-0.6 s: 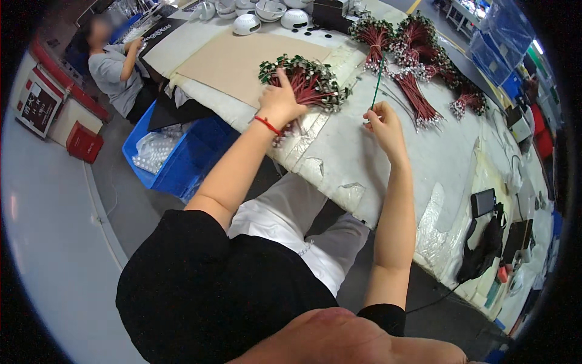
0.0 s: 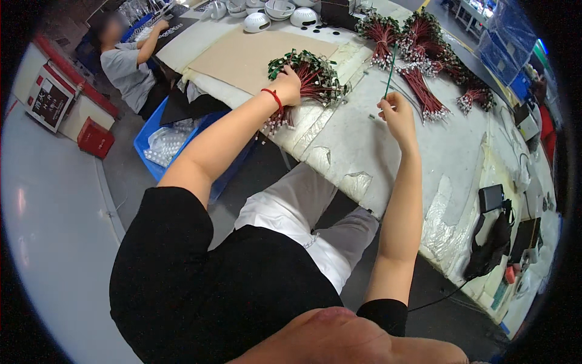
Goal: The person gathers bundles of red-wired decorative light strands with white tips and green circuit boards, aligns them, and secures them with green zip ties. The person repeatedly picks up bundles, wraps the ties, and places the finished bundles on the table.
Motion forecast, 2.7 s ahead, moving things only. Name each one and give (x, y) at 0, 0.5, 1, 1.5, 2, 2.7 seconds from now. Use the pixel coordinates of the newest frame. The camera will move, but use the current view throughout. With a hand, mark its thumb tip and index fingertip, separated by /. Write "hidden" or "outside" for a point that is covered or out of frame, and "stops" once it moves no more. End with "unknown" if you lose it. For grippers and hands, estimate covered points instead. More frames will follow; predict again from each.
bundle of red wires with green circuit boards: (300, 86) (292, 84) (273, 55) (302, 92) (314, 95) (268, 62)
green zip tie: (389, 78) (393, 77) (388, 84) (379, 88) (377, 88) (395, 93)
left hand: (292, 98)/(280, 63) (286, 97)/(276, 92) (277, 68)/(271, 72) (294, 99)/(286, 92) (302, 104)/(298, 98) (280, 73)/(279, 81)
right hand: (383, 102)/(384, 102) (386, 103)/(389, 102) (385, 108)/(387, 109) (384, 112)/(384, 111) (384, 113)/(385, 112) (394, 113)/(395, 115)

